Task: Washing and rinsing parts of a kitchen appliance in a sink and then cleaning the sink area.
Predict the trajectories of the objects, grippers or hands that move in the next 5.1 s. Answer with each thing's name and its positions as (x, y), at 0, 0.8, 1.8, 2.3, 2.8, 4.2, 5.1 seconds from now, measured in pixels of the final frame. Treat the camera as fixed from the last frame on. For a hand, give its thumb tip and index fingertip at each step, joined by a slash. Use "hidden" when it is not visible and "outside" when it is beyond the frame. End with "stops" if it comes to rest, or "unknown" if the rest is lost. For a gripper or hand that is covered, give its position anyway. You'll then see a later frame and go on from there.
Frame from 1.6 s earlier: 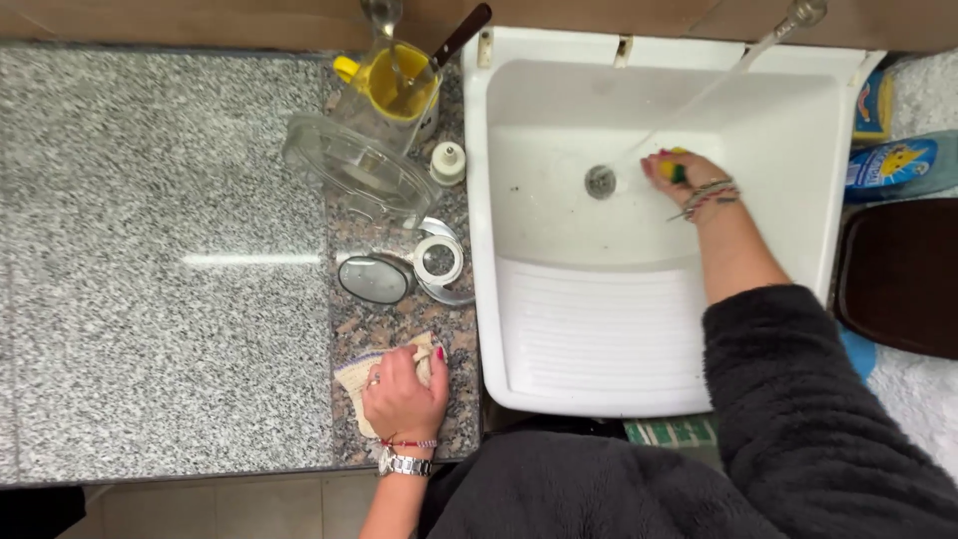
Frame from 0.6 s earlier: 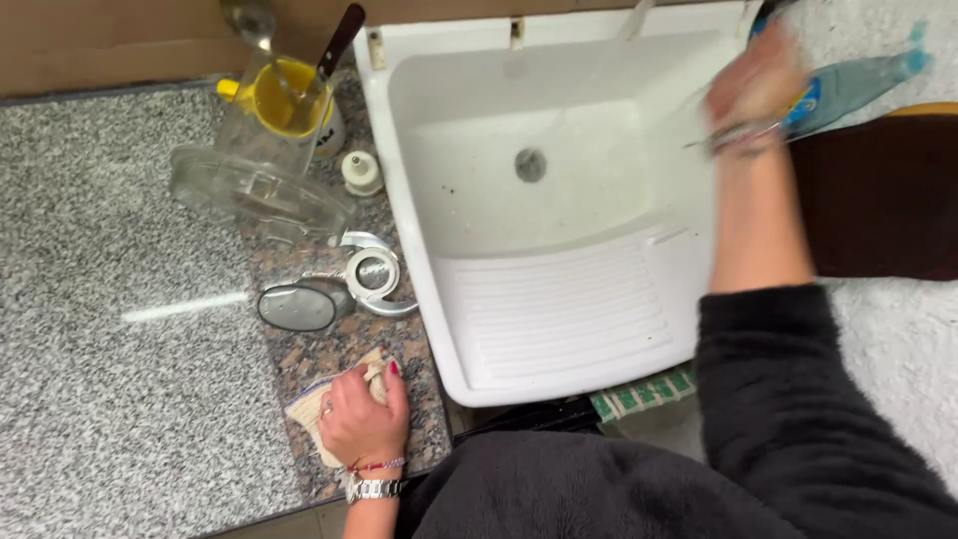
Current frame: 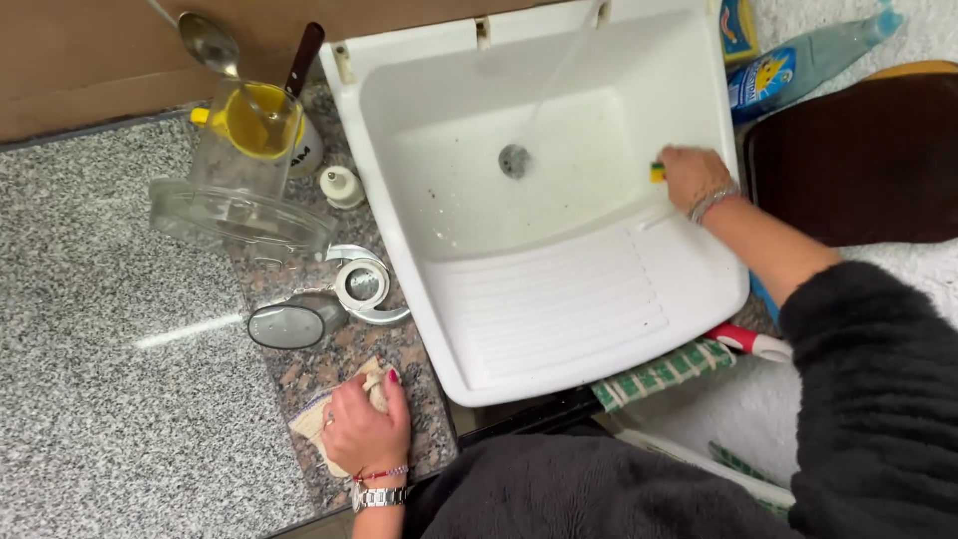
yellow and green sponge: (659, 172) (529, 118) (532, 120) (539, 130) (427, 164) (674, 264) (674, 264)
left hand: (386, 378)/(362, 381) (387, 380)/(363, 385) (385, 378)/(363, 382) (384, 378)/(361, 383) (386, 378)/(364, 382) (394, 383)/(365, 385) (376, 416)/(360, 409)
right hand: (665, 174)/(664, 167) (533, 108)/(520, 107) (525, 154)/(533, 89) (527, 150)/(534, 110) (425, 146)/(412, 139) (596, 195)/(601, 195) (706, 5)/(705, 15)

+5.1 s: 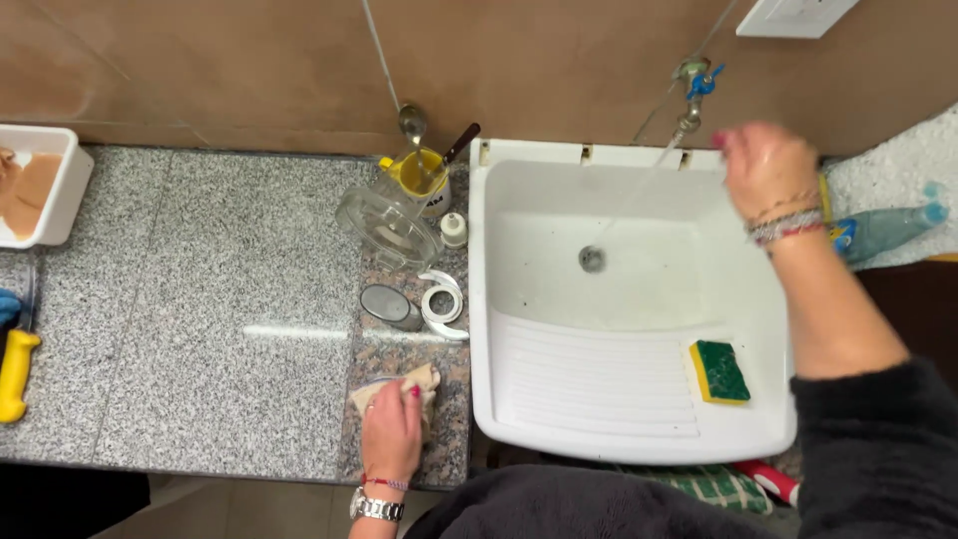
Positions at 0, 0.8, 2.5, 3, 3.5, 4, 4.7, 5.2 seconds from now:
beige striped dishcloth: (401, 391) (456, 408) (550, 172) (707, 180) (554, 162) (492, 221) (555, 379) (556, 356)
left hand: (417, 393)/(408, 387) (443, 387)/(439, 371) (552, 349)/(557, 340) (551, 351)/(556, 343) (531, 357)/(540, 346) (491, 372)/(500, 363) (414, 342)/(469, 314) (418, 318)/(477, 274)
right hand: (721, 139)/(724, 147) (679, 216)/(661, 232) (551, 188)/(534, 169) (712, 181)/(713, 173) (515, 174)/(501, 151) (507, 240)/(479, 216) (546, 349)/(527, 343) (564, 336)/(539, 334)

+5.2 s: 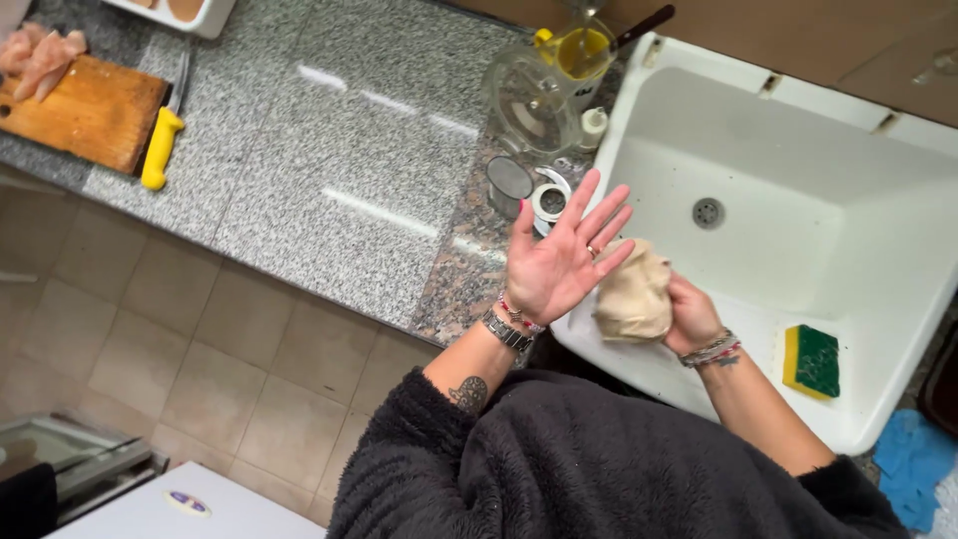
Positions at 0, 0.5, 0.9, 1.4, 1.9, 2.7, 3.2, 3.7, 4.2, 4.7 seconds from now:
beige striped dishcloth: (633, 293) (514, 294) (514, 294) (514, 294) (558, 372) (700, 458) stops
green checked towel: hidden hidden hidden (810, 514) (810, 514) (810, 514) (735, 506) (762, 517) (742, 501) (735, 499)
left hand: (522, 197)/(598, 170) (615, 238)/(644, 170) (600, 210)/(649, 161) (701, 282)/(740, 238) (568, 392)/(589, 371) (669, 475)/(682, 469) (741, 522)/(760, 534) outside/(746, 532) outside outside/(733, 535)
right hand: (656, 274)/(628, 263) (660, 241)/(648, 234) (669, 267)/(663, 252) (752, 340)/(753, 326) outside outside outside outside outside (708, 538)/(718, 528)

